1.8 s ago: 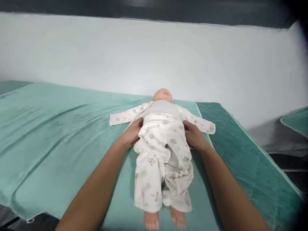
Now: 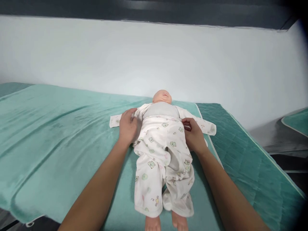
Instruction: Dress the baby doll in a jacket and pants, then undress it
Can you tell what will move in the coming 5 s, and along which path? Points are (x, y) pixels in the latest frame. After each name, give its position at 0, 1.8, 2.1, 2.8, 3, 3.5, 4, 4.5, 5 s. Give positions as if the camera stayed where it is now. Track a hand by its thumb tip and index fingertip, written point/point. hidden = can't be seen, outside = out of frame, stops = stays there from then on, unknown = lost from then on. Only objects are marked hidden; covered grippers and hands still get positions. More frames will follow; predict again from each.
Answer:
left hand: (135, 118)/(138, 110) (129, 140)/(133, 138) (139, 152)/(142, 151) (147, 154)/(152, 146) (150, 151)/(155, 144) unknown

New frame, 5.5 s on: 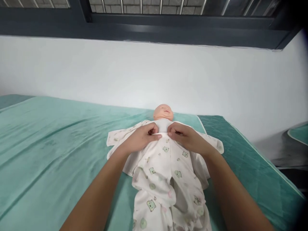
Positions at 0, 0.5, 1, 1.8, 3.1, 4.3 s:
left hand: (161, 135)/(156, 136) (158, 129)/(153, 132) (155, 128)/(153, 131) (150, 129)/(147, 134) (144, 140)/(147, 140) (151, 146)/(153, 141)
right hand: (170, 132)/(176, 139) (171, 128)/(173, 128) (186, 130)/(187, 130) (179, 131)/(180, 133) (185, 141)/(185, 142) (183, 141)/(183, 143)

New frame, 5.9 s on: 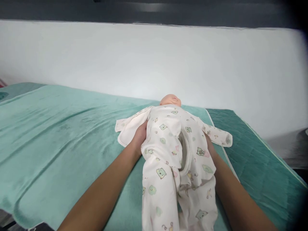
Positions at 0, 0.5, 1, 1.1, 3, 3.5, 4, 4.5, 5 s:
white patterned baby pants: (179, 167) (180, 167) (175, 165) (174, 164) (171, 164) (172, 165) (173, 167) (173, 169) (173, 170)
left hand: (155, 120)/(160, 124) (159, 124)/(160, 124) (162, 127)/(162, 123) (162, 128)/(161, 123) (160, 123)/(159, 124) (158, 123)/(159, 122) (164, 131)/(165, 124) (165, 131)/(165, 127) (161, 124)/(161, 127)

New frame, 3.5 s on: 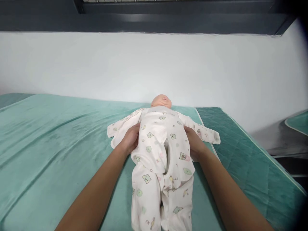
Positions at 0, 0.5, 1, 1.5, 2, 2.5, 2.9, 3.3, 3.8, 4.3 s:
left hand: (148, 127)/(149, 126) (153, 135)/(155, 127) (154, 134)/(155, 130) (150, 128)/(151, 130) (152, 133)/(152, 128) (149, 128)/(149, 125) (147, 128)/(148, 128) (144, 125)/(148, 129) (143, 124)/(145, 121) (153, 114)/(152, 116)
right hand: (174, 133)/(169, 127) (173, 130)/(169, 123) (172, 131)/(169, 125) (173, 129)/(168, 126) (172, 131)/(169, 128) (172, 130)/(168, 128) (172, 130)/(169, 129) (172, 130)/(170, 127) (182, 124)/(182, 123) (175, 120)/(174, 118)

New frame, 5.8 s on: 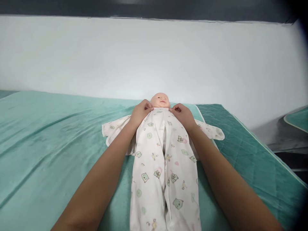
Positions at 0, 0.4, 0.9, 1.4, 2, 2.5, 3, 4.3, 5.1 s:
white patterned baby pants: (165, 163) (164, 165) (163, 170) (166, 181) (166, 171) (166, 186) (164, 177) (163, 171) (166, 172)
left hand: (153, 108)/(152, 109) (144, 124)/(150, 114) (136, 141)/(141, 136) (137, 139)/(139, 126) (136, 140)/(139, 138) (136, 138)/(138, 137) (136, 139)/(138, 137) (139, 144)/(143, 143) (155, 170)/(158, 152)
right hand: (170, 109)/(172, 112) (189, 122)/(182, 116) outside outside outside outside outside (182, 153)/(176, 151) (177, 166)/(170, 158)

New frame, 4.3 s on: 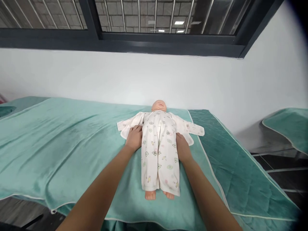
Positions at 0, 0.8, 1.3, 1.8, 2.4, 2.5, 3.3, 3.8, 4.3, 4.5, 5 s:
left hand: (144, 134)/(146, 134) (154, 147)/(156, 137) (145, 141)/(146, 141) (140, 149)/(144, 152) (132, 145)/(137, 143) (132, 145)/(137, 143) (130, 143)/(134, 139) (132, 126)/(131, 128) (154, 114)/(155, 118) (157, 109)/(157, 111) (159, 107)/(159, 109)
right hand: (173, 139)/(169, 138) (169, 146)/(164, 142) (167, 149)/(163, 143) (168, 150)/(163, 147) (188, 138)/(190, 136) (189, 138)/(192, 140) (164, 138)/(169, 146) (162, 111)/(165, 118) (164, 111)/(163, 113) stops

